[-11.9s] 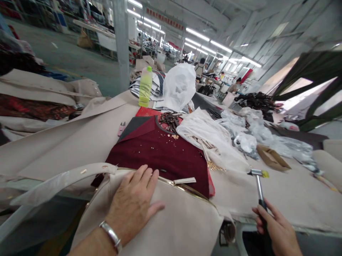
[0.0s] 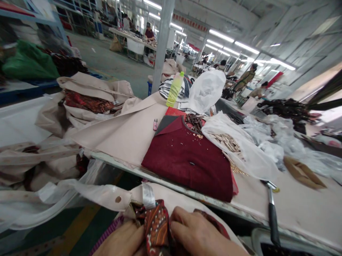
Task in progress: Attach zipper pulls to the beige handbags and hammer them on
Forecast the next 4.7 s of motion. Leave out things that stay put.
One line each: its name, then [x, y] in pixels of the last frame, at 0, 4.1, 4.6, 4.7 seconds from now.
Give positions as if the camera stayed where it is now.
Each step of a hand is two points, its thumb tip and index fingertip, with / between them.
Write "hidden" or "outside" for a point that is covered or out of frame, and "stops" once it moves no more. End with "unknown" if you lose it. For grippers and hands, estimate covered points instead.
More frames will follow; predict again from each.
beige handbag: [160, 217] [175, 212] [181, 214] [180, 214]
beige zipper pull with gold clasp: hidden [226, 220] [239, 245] [239, 244]
right hand: [167, 246]/[173, 242] [229, 255]/[229, 216] [226, 252]/[232, 239] [225, 252]/[231, 239]

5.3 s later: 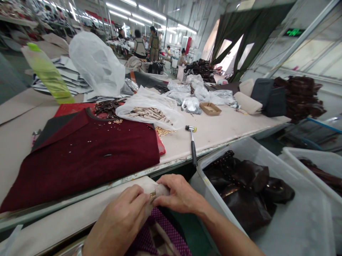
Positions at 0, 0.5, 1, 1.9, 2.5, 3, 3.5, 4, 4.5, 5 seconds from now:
beige handbag: [72, 226] [72, 224] [73, 221] [70, 225] [66, 228] [63, 228] [86, 222] [117, 188] [129, 180] [132, 179]
beige zipper pull with gold clasp: [150, 197] [150, 196] [148, 196] [144, 196] [142, 194] [135, 195] [125, 190] [123, 158] [126, 155] [132, 155]
left hand: [145, 204]/[151, 207] [148, 200]/[153, 199] [138, 209]/[151, 199] [141, 199]/[144, 195] [135, 202]/[141, 196] [133, 198]/[135, 195] [114, 196]/[122, 193] [117, 165]/[125, 161] [115, 163]/[131, 157] [126, 170]/[137, 159]
right hand: [154, 206]/[155, 192] [152, 205]/[152, 192] [154, 204]/[153, 194] [147, 205]/[149, 196] [144, 206]/[149, 197] [143, 205]/[147, 196] [140, 192]/[145, 190] [137, 156]/[142, 153] [150, 152]/[150, 150] [147, 149]/[140, 150]

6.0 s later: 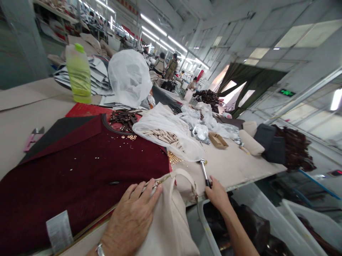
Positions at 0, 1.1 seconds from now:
beige handbag: [152, 229] [145, 238]
small hammer with black handle and yellow tip: [206, 177] [208, 186]
right hand: [207, 187]/[205, 179] [211, 216]/[206, 192]

